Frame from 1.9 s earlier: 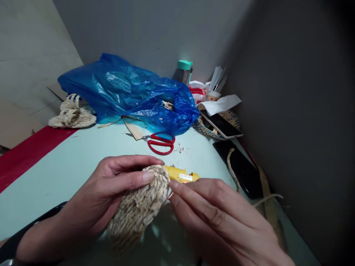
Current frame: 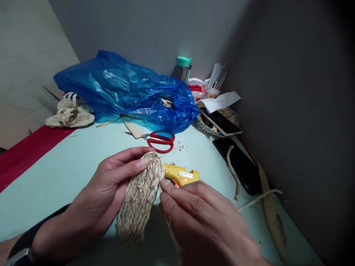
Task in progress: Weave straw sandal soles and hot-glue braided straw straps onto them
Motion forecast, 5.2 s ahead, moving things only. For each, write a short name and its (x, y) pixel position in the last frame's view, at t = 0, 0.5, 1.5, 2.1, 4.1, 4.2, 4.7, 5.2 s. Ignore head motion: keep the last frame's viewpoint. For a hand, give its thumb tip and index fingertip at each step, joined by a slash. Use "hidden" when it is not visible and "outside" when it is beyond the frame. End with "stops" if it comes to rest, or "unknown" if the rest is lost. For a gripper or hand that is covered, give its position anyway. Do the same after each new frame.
woven straw sandal sole: (140, 198) (137, 202) (157, 191) (161, 187) (179, 191) (175, 184) (167, 191) (167, 206)
left hand: (155, 161)/(152, 151) (149, 163)/(149, 151) (149, 152)/(150, 140) (167, 178)/(160, 141) (151, 168)/(159, 158) (153, 182)/(158, 158) (161, 184)/(164, 165) (161, 187)/(166, 167)
right hand: (170, 203)/(155, 197) (172, 204)/(155, 197) (164, 202)/(164, 166) (171, 194)/(172, 169) (193, 200)/(186, 195) (196, 192)/(188, 179) (181, 199)/(179, 170) (174, 196)/(178, 168)

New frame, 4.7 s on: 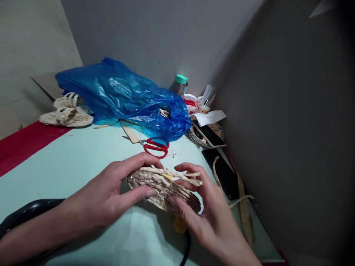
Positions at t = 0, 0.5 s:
woven straw sandal sole: (164, 191) (163, 203)

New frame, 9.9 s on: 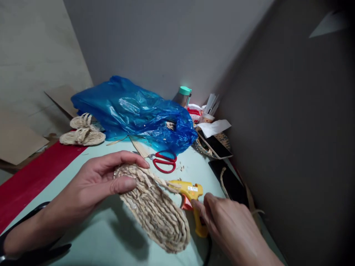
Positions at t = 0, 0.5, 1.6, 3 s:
woven straw sandal sole: (152, 208) (177, 218) (167, 222) (166, 192)
left hand: (139, 177)/(145, 168) (162, 190)/(165, 181) (159, 195)/(163, 190) (153, 226)/(181, 228)
right hand: (196, 199)/(207, 216) (195, 207)/(190, 201) (187, 219)/(178, 224) (182, 215)/(169, 189)

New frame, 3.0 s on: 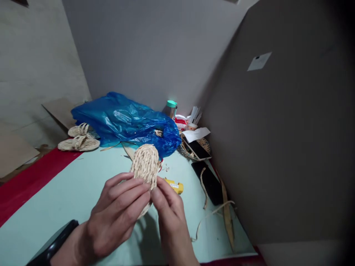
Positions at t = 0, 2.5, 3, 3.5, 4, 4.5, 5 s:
woven straw sandal sole: (144, 176) (123, 171) (118, 173) (112, 175) (118, 181) (114, 180) (103, 171)
red-handled scissors: (159, 162) (159, 162) (159, 162) (159, 162) (159, 162) (159, 162) (139, 159)
left hand: (134, 202)/(153, 199) (124, 160)/(128, 153) unknown
right hand: (152, 186)/(148, 176) (171, 185)/(166, 177) (165, 196)/(161, 189) (146, 181)/(139, 178) (130, 179)/(133, 186) (145, 167)/(154, 175) (158, 165)/(151, 167)

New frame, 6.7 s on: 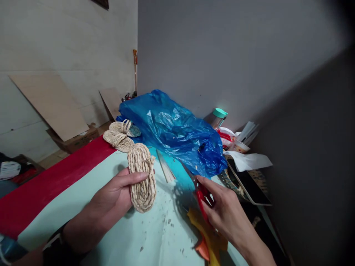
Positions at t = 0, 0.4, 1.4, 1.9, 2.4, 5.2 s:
woven straw sandal sole: (141, 178) (144, 181) (154, 189) (154, 188) (151, 188) (150, 193)
red-handled scissors: (200, 191) (236, 207) (192, 225) (190, 229) (187, 224) (187, 234)
right hand: (201, 195)/(192, 185) (221, 205)/(216, 188) (185, 244)/(183, 217) (185, 234)/(181, 224) (191, 227)/(184, 229) (185, 236)/(189, 255)

